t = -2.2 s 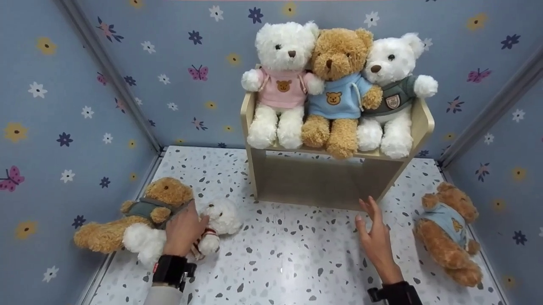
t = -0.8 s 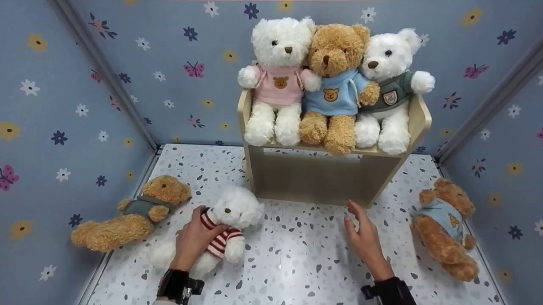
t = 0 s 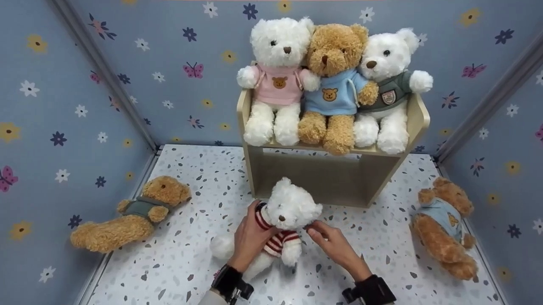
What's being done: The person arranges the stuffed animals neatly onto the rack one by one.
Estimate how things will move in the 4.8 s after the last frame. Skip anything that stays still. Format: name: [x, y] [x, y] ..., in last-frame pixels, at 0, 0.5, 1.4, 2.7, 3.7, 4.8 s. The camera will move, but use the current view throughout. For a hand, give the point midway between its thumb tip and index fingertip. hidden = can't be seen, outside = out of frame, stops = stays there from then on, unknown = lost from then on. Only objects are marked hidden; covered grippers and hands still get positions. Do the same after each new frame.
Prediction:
white teddy bear in red striped sweater: [276, 237] [293, 233] [301, 223] [308, 210] [338, 174] [343, 173]
left hand: [264, 209] [277, 207] [279, 208] [282, 199] [280, 217] [283, 227]
right hand: [302, 222] [300, 220] [309, 204] [313, 202] [345, 171] [344, 184]

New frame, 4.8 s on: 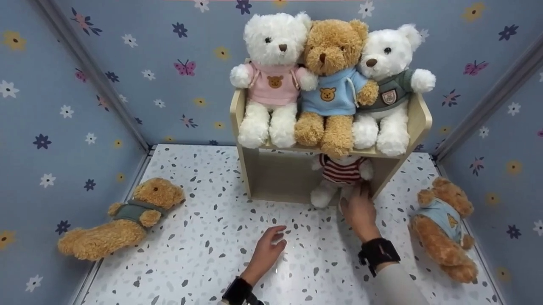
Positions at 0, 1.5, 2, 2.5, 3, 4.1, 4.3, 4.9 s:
brown teddy bear in green hoodie: [130, 217] [130, 217] [130, 217] [127, 216] [135, 219] [148, 229] [149, 231] [160, 226]
left hand: [280, 230] [222, 213] [175, 195] [139, 195] [136, 202] [136, 225] [140, 231] [155, 230]
right hand: [342, 185] [352, 201] [357, 202] [358, 205] stops

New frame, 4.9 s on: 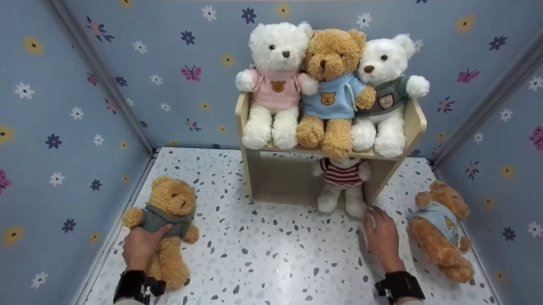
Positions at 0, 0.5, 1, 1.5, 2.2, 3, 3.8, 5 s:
brown teddy bear in green hoodie: [164, 225] [190, 219] [218, 222] [246, 231] [269, 230] [284, 228] [289, 220] [302, 187]
left hand: [159, 230] [183, 218] [211, 220] [236, 226] [258, 224] [271, 221] [278, 210] [280, 205]
right hand: [360, 208] [359, 209] [349, 210] [336, 209] [305, 219] [293, 219] [300, 207] [315, 176]

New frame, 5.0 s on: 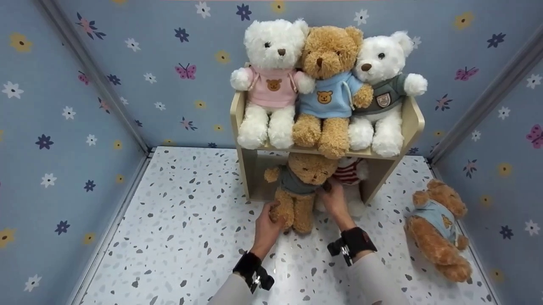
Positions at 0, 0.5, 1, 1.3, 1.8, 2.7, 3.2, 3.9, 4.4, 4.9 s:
brown teddy bear in green hoodie: [299, 186] [303, 175] [302, 174] [305, 174] [307, 172] [302, 176] stops
left hand: [277, 205] [284, 200] [293, 207] [292, 204] unknown
right hand: [312, 175] [317, 166] [313, 174] [296, 203] [303, 196] [342, 205] [389, 197] [440, 195] [448, 218] [442, 220]

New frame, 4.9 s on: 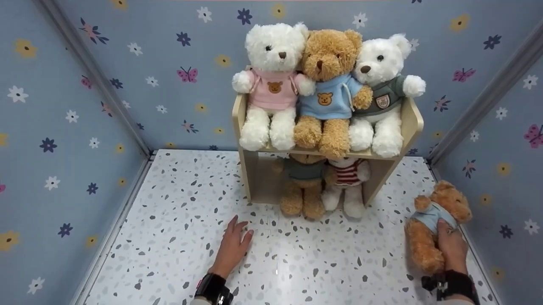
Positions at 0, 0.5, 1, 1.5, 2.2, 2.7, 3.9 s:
brown teddy bear in pale blue hoodie: [434, 223] [420, 223] [411, 226] [405, 222] [376, 223] [333, 227] [296, 220]
left hand: [244, 222] [245, 225] [243, 226] [247, 224] [278, 218] [304, 223] [277, 215]
right hand: [442, 220] [422, 225] [422, 220] [418, 215] [389, 212] [343, 214] [311, 215]

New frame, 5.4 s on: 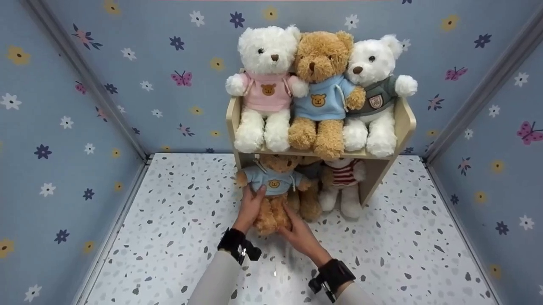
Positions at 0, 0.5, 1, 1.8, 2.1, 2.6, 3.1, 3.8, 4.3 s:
brown teddy bear in pale blue hoodie: [274, 184] [276, 177] [276, 179] [272, 177] [273, 177] [273, 177] [274, 177] [271, 178] [270, 173]
left hand: [253, 176] [254, 170] [264, 190] [263, 189] [267, 189] [278, 196] [281, 198] [276, 191] [275, 190]
right hand: [275, 208] [271, 198] [272, 202] [308, 212] [318, 202] [312, 167] [304, 171] [323, 168] [323, 165]

